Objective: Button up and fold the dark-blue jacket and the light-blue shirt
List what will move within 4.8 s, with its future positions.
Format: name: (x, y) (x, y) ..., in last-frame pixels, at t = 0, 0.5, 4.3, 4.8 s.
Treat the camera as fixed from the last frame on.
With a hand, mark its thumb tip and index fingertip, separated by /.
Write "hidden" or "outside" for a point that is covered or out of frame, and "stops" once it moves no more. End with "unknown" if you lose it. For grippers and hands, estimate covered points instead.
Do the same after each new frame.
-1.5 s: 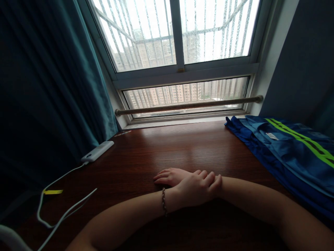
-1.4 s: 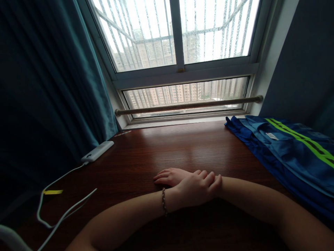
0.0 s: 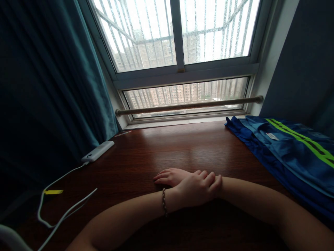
light-blue shirt with neon stripes: (294, 149) (294, 149) (217, 127) (171, 147)
right hand: (165, 182)/(152, 188) (164, 182)/(153, 189) (184, 170)/(175, 133) (170, 186)/(168, 191)

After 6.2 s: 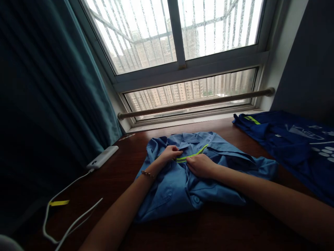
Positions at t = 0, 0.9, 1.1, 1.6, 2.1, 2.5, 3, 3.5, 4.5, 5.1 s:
light-blue shirt with neon stripes: (190, 174) (199, 178) (199, 177) (199, 177) (199, 178) (199, 178) (199, 177) (199, 177) (201, 176) (201, 174)
left hand: (183, 153)/(178, 152) (189, 154)/(186, 152) (189, 155)/(186, 152) (190, 156)/(184, 151) (189, 156)/(186, 152) (189, 156)/(186, 151) (191, 157)/(187, 154) (189, 156)/(186, 151) (190, 154)/(187, 155) (191, 162)/(191, 156)
right hand: (189, 165)/(190, 164) (191, 159)/(192, 158) (191, 158)/(191, 157) (190, 160)/(186, 160) (190, 160)/(186, 157) (190, 158)/(190, 158) (189, 160)/(194, 160) (189, 159)/(193, 159) (188, 161)/(192, 158) (193, 154)/(192, 155)

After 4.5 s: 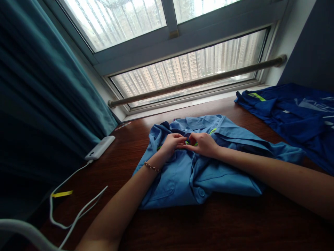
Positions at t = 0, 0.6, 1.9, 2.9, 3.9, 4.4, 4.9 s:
light-blue shirt with neon stripes: (201, 160) (201, 158) (200, 153) (200, 153) (199, 153) (200, 154) (195, 144)
left hand: (189, 139)/(185, 139) (190, 147)/(189, 141) (187, 147)/(185, 145) (182, 149)/(178, 144) (193, 140)/(191, 135) (196, 157)/(188, 158) (172, 125)/(173, 124)
right hand: (186, 146)/(190, 142) (191, 138)/(191, 140) (187, 147)/(188, 147) (187, 150)/(185, 149) (193, 134)/(193, 131) (196, 113)/(196, 114) (188, 146)/(187, 140)

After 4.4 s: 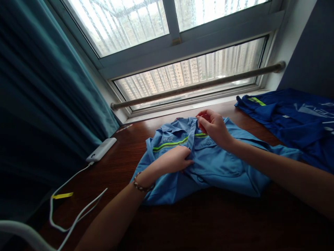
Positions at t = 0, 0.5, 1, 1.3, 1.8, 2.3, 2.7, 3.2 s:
light-blue shirt with neon stripes: (201, 158) (196, 147) stops
left hand: (196, 160)/(189, 161) (174, 128)/(175, 128) (189, 138)/(190, 139) (185, 137)/(185, 135) (182, 136)/(183, 134) (189, 141)/(188, 136) (189, 141)/(187, 143) (196, 143)/(192, 134)
right hand: (197, 117)/(198, 118) (189, 149)/(188, 143) (188, 144)/(193, 145) (188, 147)/(195, 149) (189, 147)/(187, 147) (191, 147)/(187, 149) (190, 147)/(190, 148) (196, 136)/(197, 138)

